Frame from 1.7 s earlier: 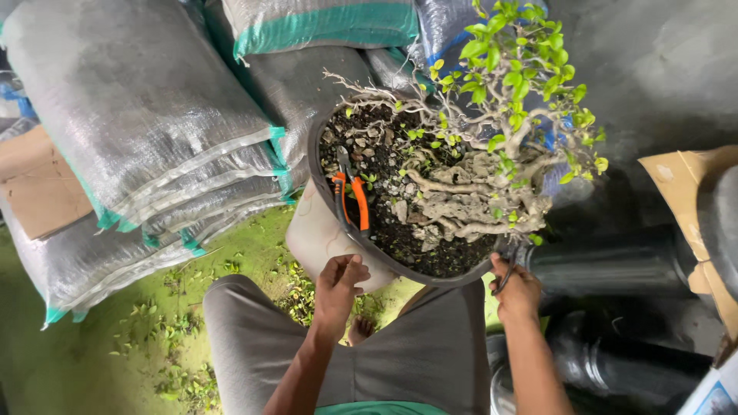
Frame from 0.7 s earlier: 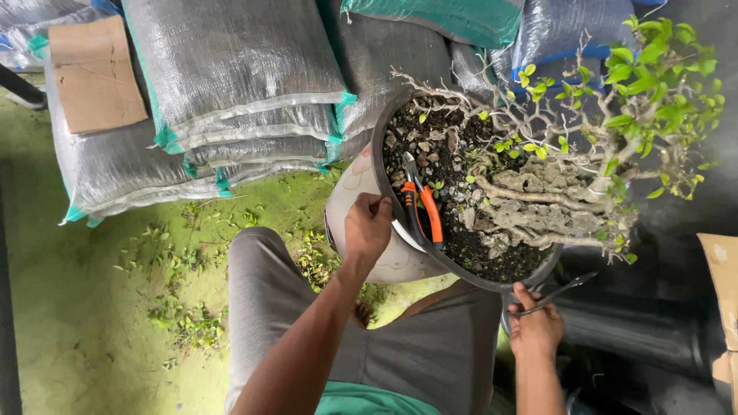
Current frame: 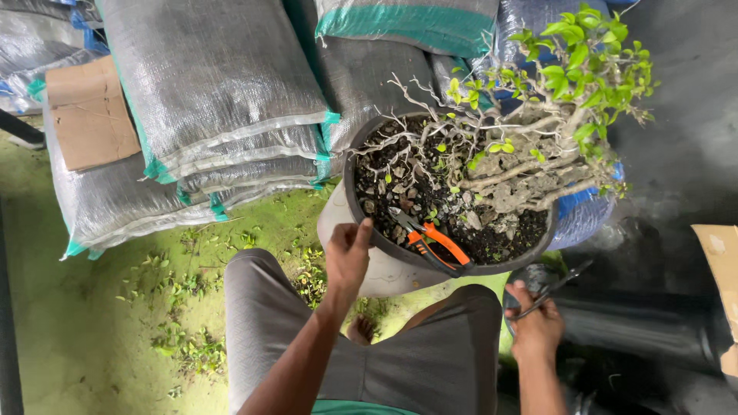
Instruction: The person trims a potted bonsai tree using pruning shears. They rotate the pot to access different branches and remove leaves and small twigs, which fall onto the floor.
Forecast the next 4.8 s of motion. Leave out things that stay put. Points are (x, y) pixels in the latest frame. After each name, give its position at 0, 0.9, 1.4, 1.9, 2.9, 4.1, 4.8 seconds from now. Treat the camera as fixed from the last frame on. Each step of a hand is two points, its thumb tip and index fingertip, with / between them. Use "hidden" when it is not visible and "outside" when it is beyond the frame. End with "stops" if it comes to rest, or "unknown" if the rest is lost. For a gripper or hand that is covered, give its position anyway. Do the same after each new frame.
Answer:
potted bonsai tree: (467, 175) (450, 175) (453, 178) (448, 177) (456, 200) stops
black long-handled bonsai scissors: (547, 293) (536, 272) (518, 324) (558, 331) (497, 371) (435, 339) (434, 334)
left hand: (368, 222)/(366, 234) (397, 275)/(394, 283) (353, 229)/(354, 236) (380, 268)/(380, 277) (362, 270)/(367, 269) (367, 267)/(384, 253) (373, 269)/(385, 257)
right hand: (518, 280)/(523, 293) (514, 255)/(518, 271) (503, 302)/(504, 320) (533, 314)/(528, 325) (479, 393)/(477, 383) (413, 371)/(441, 366) (413, 364)/(426, 354)

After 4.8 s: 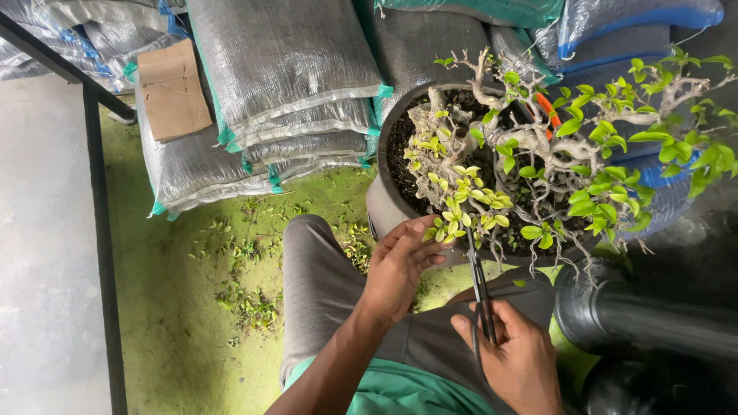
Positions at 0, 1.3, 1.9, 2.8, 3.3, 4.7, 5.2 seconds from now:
black long-handled bonsai scissors: (481, 297) (471, 309) (474, 320) (512, 313) (513, 305) (470, 315) (469, 315)
left hand: (423, 228)/(435, 219) (429, 227)/(432, 227) (430, 230)/(432, 228) (423, 202)/(419, 190) (443, 215)/(428, 195) (447, 233)/(447, 225) (366, 211)/(360, 203)
right hand: (458, 324)/(471, 317) (472, 316)/(447, 333) (476, 331)/(450, 345) (524, 319)/(482, 324) (508, 329)/(482, 326) (464, 336)/(463, 361) (474, 336)/(450, 339)

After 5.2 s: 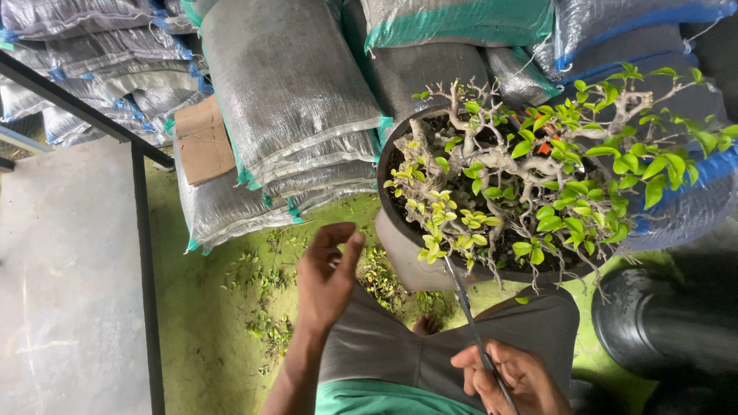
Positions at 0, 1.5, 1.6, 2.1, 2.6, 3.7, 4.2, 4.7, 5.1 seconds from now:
black long-handled bonsai scissors: (476, 334) (566, 373) (581, 376) (532, 373) (518, 367) (519, 362) (515, 357) stops
left hand: (358, 238)/(356, 230) (412, 209)/(421, 218) (380, 209)/(403, 220) (480, 270)/(452, 252) (457, 258)/(462, 253) (454, 264)/(455, 256) (425, 280)/(417, 297) (468, 258)/(432, 278) (459, 245)/(444, 261)
right hand: (481, 357)/(459, 360) (554, 380)/(532, 368) (564, 380)/(548, 367) (511, 389)/(516, 386) (500, 385)/(507, 382) (502, 379)/(507, 383) (499, 377)/(505, 381) (499, 373)/(509, 389) (496, 374)/(503, 377)

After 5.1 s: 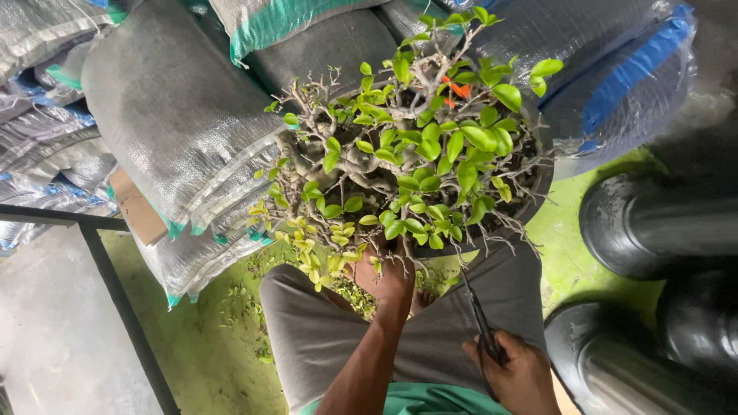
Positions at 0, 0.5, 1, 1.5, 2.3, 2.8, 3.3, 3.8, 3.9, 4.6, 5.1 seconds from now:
black long-handled bonsai scissors: (483, 326) (488, 331) (361, 337) (301, 364) (304, 355) stops
left hand: (403, 230)/(395, 249) (380, 275)/(372, 266) (372, 332)/(386, 318) (310, 362)/(323, 347) (312, 352)/(323, 340) stops
right hand: (469, 348)/(478, 349) (473, 353)/(483, 355) (401, 338)/(406, 322) (434, 247)/(444, 241) (436, 239)/(445, 246) (465, 241)/(468, 233) (458, 239)/(459, 234) (458, 243)/(464, 231) (455, 242)/(464, 231) (463, 253)/(475, 245) (453, 247)/(464, 236)

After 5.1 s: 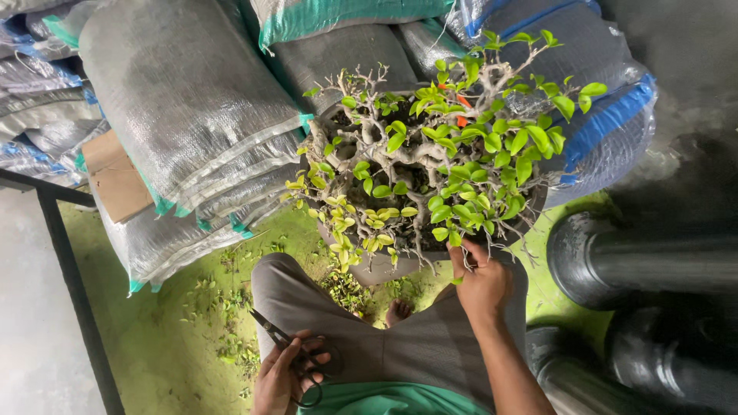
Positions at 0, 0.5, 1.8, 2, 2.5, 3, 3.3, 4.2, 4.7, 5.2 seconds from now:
right hand: (454, 249)/(463, 241) (478, 239)/(476, 243) (446, 246)/(460, 240) (448, 247)/(460, 243) (461, 246)/(468, 239) (464, 250)/(471, 243) (430, 288)/(438, 279) (470, 244)/(476, 246) (474, 245)/(475, 246) (458, 242)/(473, 244)

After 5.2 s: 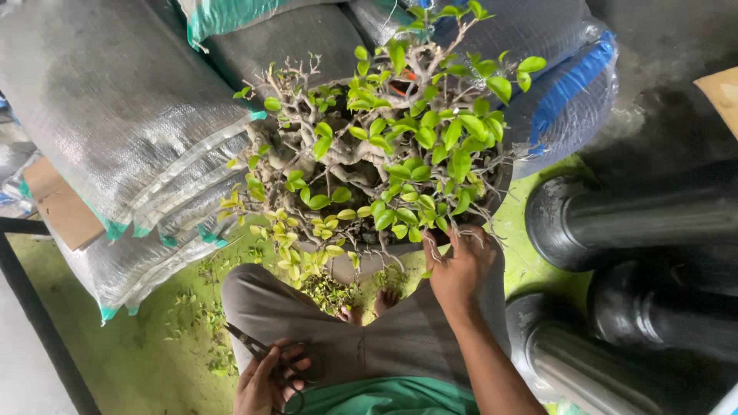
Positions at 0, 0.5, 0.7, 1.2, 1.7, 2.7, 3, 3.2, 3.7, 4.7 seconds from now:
right hand: (426, 233)/(441, 232) (454, 238)/(457, 234) (455, 238)/(458, 232) (432, 232)/(443, 227) (447, 224)/(452, 209) (461, 209)/(457, 214) (454, 216)/(454, 199) (458, 214)/(459, 210) (432, 245)/(438, 226) (412, 274)/(421, 248)

